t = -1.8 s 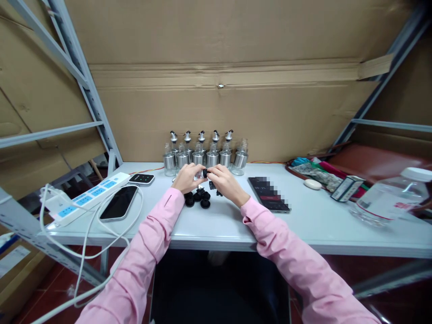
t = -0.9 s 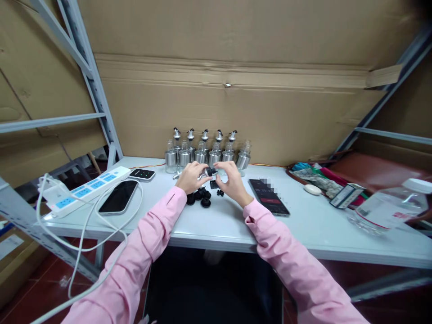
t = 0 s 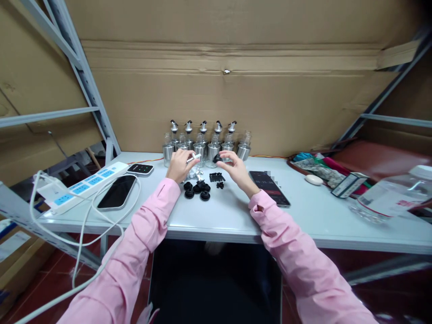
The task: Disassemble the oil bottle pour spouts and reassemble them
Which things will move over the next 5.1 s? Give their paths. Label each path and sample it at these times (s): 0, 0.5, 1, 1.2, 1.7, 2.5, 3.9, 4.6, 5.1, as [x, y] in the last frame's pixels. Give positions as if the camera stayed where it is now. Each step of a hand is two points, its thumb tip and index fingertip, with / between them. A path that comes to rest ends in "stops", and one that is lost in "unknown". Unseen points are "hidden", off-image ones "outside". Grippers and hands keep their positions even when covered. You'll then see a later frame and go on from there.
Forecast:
silver pour spout body: [193, 158] [189, 165] [189, 169] [189, 170] hidden hidden hidden hidden hidden
black round spout cap: [217, 158] [220, 155] [212, 161] [203, 170] [198, 181] hidden hidden hidden hidden
glass oil bottle with steel sleeve: [230, 140] [230, 140] [230, 140] [230, 140] [230, 140] [230, 140] [230, 140] [253, 117] [239, 150]
silver pour spout body: [232, 128] [232, 128] [232, 128] [232, 128] [232, 128] [232, 128] [232, 128] [259, 82] [224, 148]
black spout lever: [234, 122] [234, 122] [234, 122] [234, 122] [234, 122] [234, 122] [234, 122] [258, 71] [218, 151]
left hand: [199, 159]/[196, 156] [194, 165]/[191, 162] [198, 174]/[194, 164] [196, 174]/[194, 165] [195, 174]/[194, 165] [194, 174]/[194, 166] [185, 159]/[161, 152] [188, 145]/[174, 133] [235, 153]/[227, 142]
right hand: [217, 163]/[219, 159] [223, 157]/[219, 158] [214, 164]/[213, 160] [207, 173]/[206, 168] [198, 185]/[193, 181] [193, 201]/[189, 187] [225, 125]/[224, 134] [252, 111]/[248, 99] [227, 156]/[225, 155]

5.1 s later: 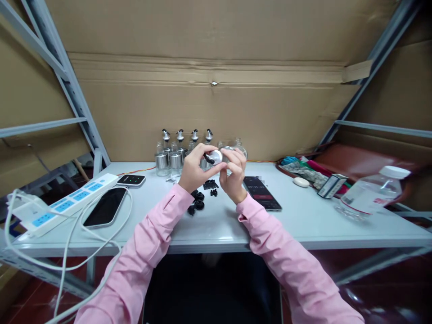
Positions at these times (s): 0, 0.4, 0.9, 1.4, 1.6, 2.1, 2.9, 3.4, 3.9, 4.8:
glass oil bottle with steel sleeve: [229, 157] [220, 160] [218, 162] [214, 165] [213, 165] [216, 167] [231, 154] [228, 160] [223, 161] [221, 159]
silver pour spout body: [215, 157] [208, 152] [207, 150] [204, 154] [204, 155] [206, 155] [203, 161] [184, 162] [182, 159] [187, 163]
black spout lever: [209, 160] [201, 148] [200, 145] [200, 149] [200, 149] [201, 151] [196, 160] [179, 162] [183, 155] hidden
left hand: [226, 163]/[217, 152] [217, 153]/[211, 149] [230, 147]/[217, 151] [222, 153]/[214, 159] [224, 157]/[214, 159] [219, 153]/[212, 154] [218, 159]/[209, 156] [194, 161]/[185, 161] [187, 162]/[179, 154] [186, 167]/[187, 159]
right hand: [218, 164]/[217, 163] [209, 166]/[223, 147] [210, 168]/[218, 154] [207, 175]/[211, 158] [207, 175]/[210, 159] [208, 175]/[211, 161] [216, 162]/[229, 150] [220, 165]/[229, 157] [221, 170]/[222, 156] [222, 172]/[218, 160]

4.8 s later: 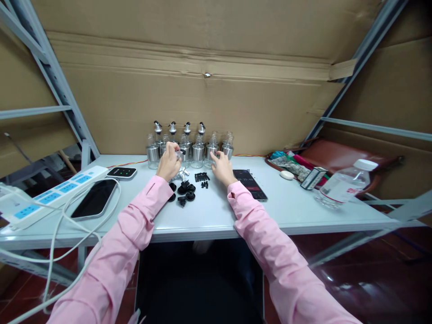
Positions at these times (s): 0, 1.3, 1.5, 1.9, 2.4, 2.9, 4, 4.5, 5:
silver pour spout body: [178, 155] [191, 158] [194, 164] [196, 164] [190, 162] stops
black spout lever: hidden [195, 152] [198, 160] [213, 156] [213, 167] [210, 174] stops
left hand: [178, 159]/[179, 151] [195, 148]/[194, 161] [195, 153]/[194, 168] [195, 160]/[194, 171] [190, 159]/[186, 168] stops
right hand: [213, 165]/[210, 153] [195, 162]/[197, 147] [196, 162]/[195, 154] [212, 152]/[209, 156] [213, 168]/[210, 169] [215, 174]/[210, 174] [210, 174]/[203, 175] [209, 177]/[196, 179] [211, 171]/[203, 172]

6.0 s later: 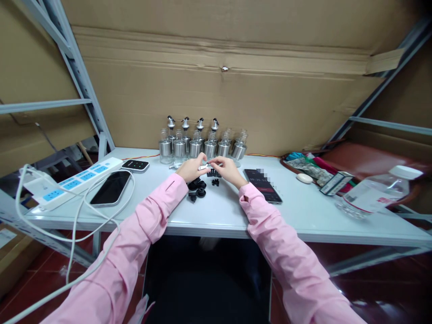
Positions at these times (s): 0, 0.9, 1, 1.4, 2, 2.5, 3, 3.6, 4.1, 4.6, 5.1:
small black spout stopper: [210, 165] [211, 163] [211, 163] [212, 162] [212, 169] [212, 172] [211, 174] hidden hidden hidden hidden
right hand: [212, 164]/[208, 164] [210, 164]/[209, 167] [210, 164]/[211, 169] [211, 160]/[217, 169] [213, 171]/[216, 170] [214, 176]/[214, 178] [212, 174]/[214, 180] [207, 171]/[212, 179] [207, 171]/[213, 179] [207, 171]/[213, 178] [216, 175]/[214, 176]

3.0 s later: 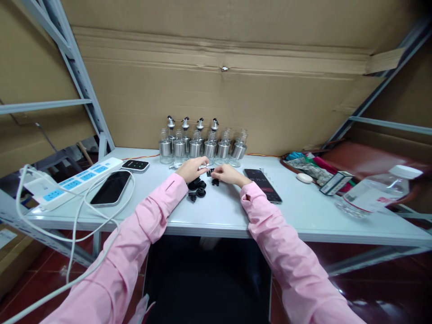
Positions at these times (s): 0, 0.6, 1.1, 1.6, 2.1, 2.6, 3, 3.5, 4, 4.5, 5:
left hand: [208, 170]/[208, 166] [208, 170]/[208, 166] [208, 170]/[208, 166] [208, 170]/[208, 166] [209, 170]/[208, 166] [209, 170]/[208, 166] [209, 170]/[208, 166] [209, 164]/[209, 162] [205, 157]/[203, 156] [206, 169]/[208, 156] [207, 172]/[205, 162]
right hand: [212, 174]/[214, 180] [207, 171]/[212, 179] [207, 171]/[213, 179] [207, 170]/[213, 178] [216, 174]/[213, 176] [216, 177]/[214, 177] [212, 175]/[216, 182] [210, 176]/[216, 182] [207, 158]/[204, 164] [206, 159]/[209, 161] [204, 164]/[205, 163]

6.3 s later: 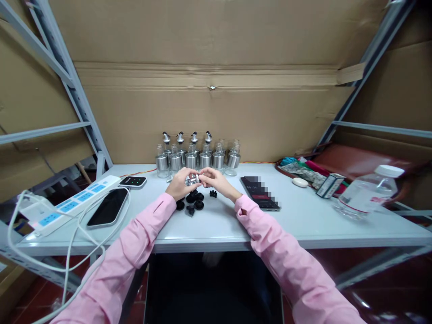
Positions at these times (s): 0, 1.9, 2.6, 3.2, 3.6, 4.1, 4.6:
silver pour spout body: [192, 180] [174, 172] [177, 177] hidden hidden hidden hidden
black round spout cap: [199, 178] [202, 173] [190, 195] [190, 199] stops
left hand: [200, 183]/[198, 175] [178, 172]/[175, 169] [182, 177]/[179, 171] [183, 178]/[179, 174] [184, 178]/[181, 175] [179, 173]/[175, 170] [165, 166]/[158, 161]
right hand: [199, 177]/[200, 176] [200, 177]/[201, 172] [190, 201]/[183, 197] [193, 203]/[186, 192] [190, 203]/[185, 194] [188, 217]/[180, 197] [197, 169]/[196, 162]

